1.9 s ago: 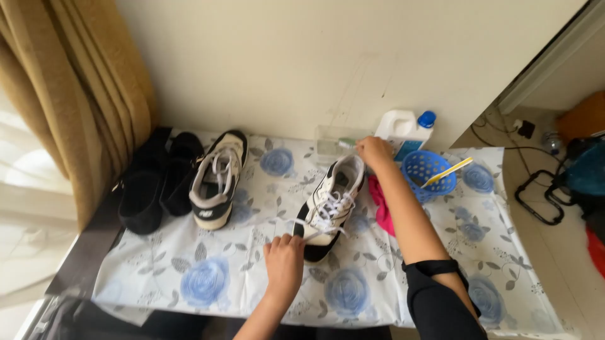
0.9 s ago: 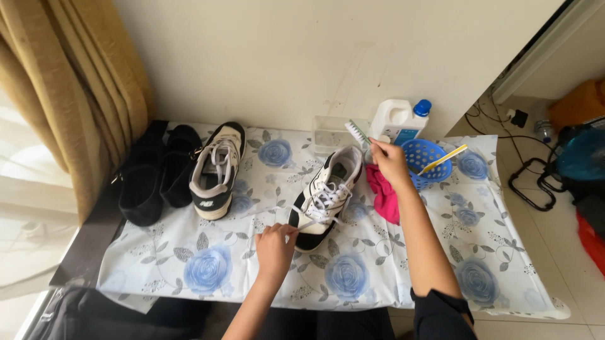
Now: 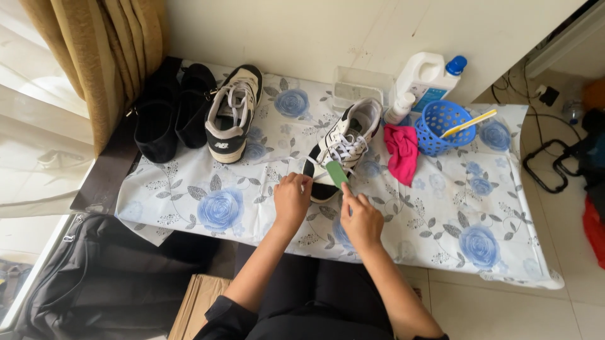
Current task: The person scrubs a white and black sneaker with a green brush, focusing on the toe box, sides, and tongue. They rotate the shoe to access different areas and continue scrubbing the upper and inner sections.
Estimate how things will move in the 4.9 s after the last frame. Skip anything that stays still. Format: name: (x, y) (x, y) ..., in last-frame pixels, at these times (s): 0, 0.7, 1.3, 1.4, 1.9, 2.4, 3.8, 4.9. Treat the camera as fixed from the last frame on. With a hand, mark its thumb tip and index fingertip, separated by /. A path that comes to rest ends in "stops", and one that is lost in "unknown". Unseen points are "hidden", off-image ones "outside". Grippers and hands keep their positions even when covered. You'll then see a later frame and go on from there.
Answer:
green scrub brush: (339, 178) (331, 185) (341, 179) (329, 186) (336, 182) (338, 179) (332, 186) (339, 179)
right hand: (347, 199)/(342, 186) (340, 207)/(334, 194) (349, 200)/(344, 186) (338, 208)/(332, 193) (343, 204)/(337, 189) (345, 202)/(340, 187) (339, 208)/(334, 194) (346, 200)/(341, 185)

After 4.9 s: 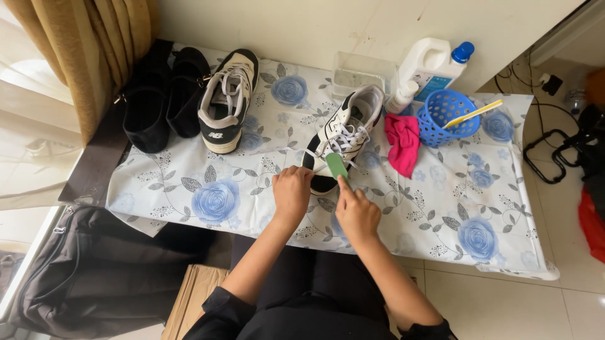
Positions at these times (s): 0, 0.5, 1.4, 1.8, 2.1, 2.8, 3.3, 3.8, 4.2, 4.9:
green scrub brush: (338, 170) (333, 173) (353, 173) (337, 168) (344, 164) (337, 165) (337, 164) (337, 164) (324, 174) (334, 164)
right hand: (346, 192)/(340, 177) (342, 194)/(337, 177) (358, 196)/(356, 179) (345, 190)/(338, 175) (354, 185)/(347, 169) (350, 185)/(341, 171) (350, 186)/(340, 171) (348, 187)/(341, 170) (335, 196)/(325, 182) (343, 185)/(335, 169)

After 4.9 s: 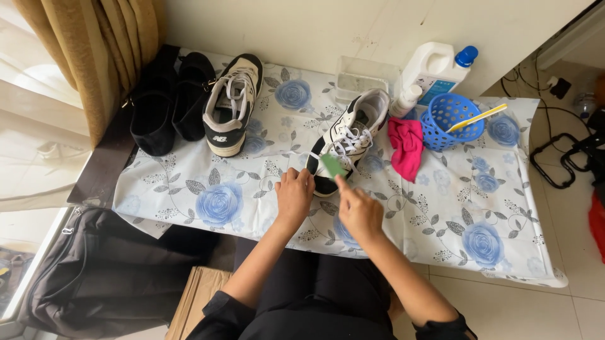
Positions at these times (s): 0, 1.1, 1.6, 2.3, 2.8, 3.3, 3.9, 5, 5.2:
green scrub brush: (336, 170) (327, 178) (326, 181) (335, 170) (368, 162) (344, 164) (325, 181) stops
left hand: (311, 178)/(307, 182) (310, 177)/(307, 182) (311, 178)/(307, 182) (311, 178)/(307, 183) (314, 179)/(308, 183) (312, 181)/(309, 185) (309, 182)/(309, 185) (257, 209)/(257, 215) (238, 212)/(238, 219)
right hand: (344, 191)/(337, 176) (339, 200)/(332, 183) (338, 204)/(328, 189) (340, 193)/(334, 176) (376, 186)/(374, 168) (352, 184)/(347, 170) (339, 203)/(329, 187) stops

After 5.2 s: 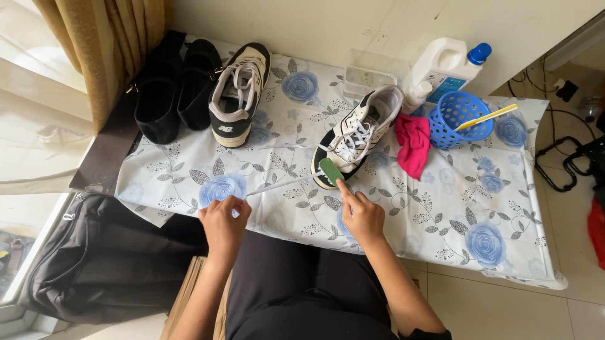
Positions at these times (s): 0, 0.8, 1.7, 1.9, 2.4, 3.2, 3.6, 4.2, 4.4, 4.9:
green scrub brush: (333, 174) (357, 157) (350, 155) (397, 134) (400, 173) (388, 149) (377, 158) (361, 153) (368, 151) (382, 74)
left hand: (242, 203)/(242, 210) (310, 183)/(307, 185) (304, 185)/(305, 191) (306, 182)/(301, 186) (307, 149)/(305, 151) (322, 163)/(324, 173) (323, 167)/(324, 164) (311, 174)/(309, 172) (311, 174)/(309, 176) (319, 174)/(313, 176)
right hand: (347, 196)/(337, 180) (368, 179)/(359, 164) (366, 172)/(354, 157) (403, 158)/(403, 140) (404, 192)/(405, 176) (394, 160)/(378, 153) (380, 186)/(377, 178) (368, 175)/(365, 159) (377, 175)/(375, 157) (391, 78)/(391, 78)

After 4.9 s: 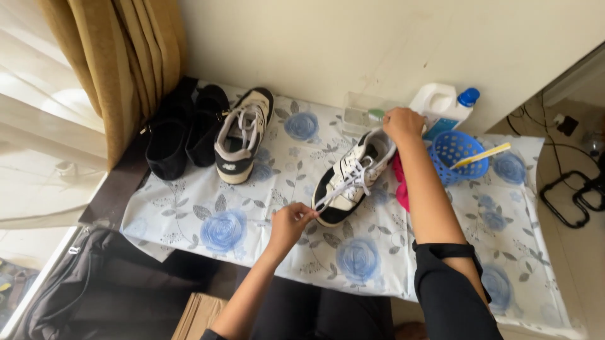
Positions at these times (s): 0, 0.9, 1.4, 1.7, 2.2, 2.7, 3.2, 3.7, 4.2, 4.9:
green scrub brush: (378, 115) (399, 119) (353, 194) (349, 198) (358, 194) (342, 202) (321, 212) (359, 193) (370, 197) (362, 199)
left hand: (319, 214)/(313, 217) (317, 212)/(313, 215) (308, 214)/(306, 219) (305, 216)/(304, 222) (298, 218)/(297, 225) (295, 219)/(294, 225) (296, 221)/(295, 227) (287, 225)/(285, 228) (305, 213)/(301, 209) (330, 214)/(330, 213)
right hand: (387, 118)/(387, 118) (406, 130)/(407, 123) (358, 216)/(355, 201) (356, 219)/(352, 206) (365, 215)/(362, 200) (350, 221)/(345, 207) (332, 233)/(325, 218) (366, 214)/(361, 201) (380, 220)/(379, 205) (372, 222)/(368, 207)

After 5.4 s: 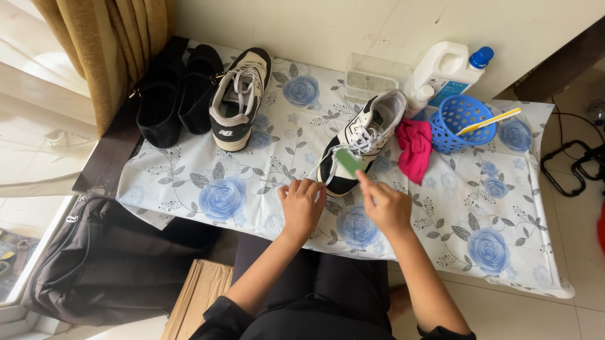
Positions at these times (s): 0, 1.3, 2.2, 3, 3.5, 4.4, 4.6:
green scrub brush: (352, 165) (343, 179) (359, 164) (364, 165) (362, 166) (362, 164) (358, 172)
left hand: (322, 187)/(322, 185) (312, 187)/(313, 187) (309, 189)/(310, 189) (330, 180)/(327, 182) (331, 182)/(325, 183) (327, 195)/(324, 196) (328, 195)/(325, 197)
right hand: (364, 184)/(355, 172) (360, 199)/(347, 183) (370, 181)/(361, 164) (376, 183)/(369, 169) (372, 184)/(365, 168) (376, 182)/(369, 167) (371, 187)/(363, 172)

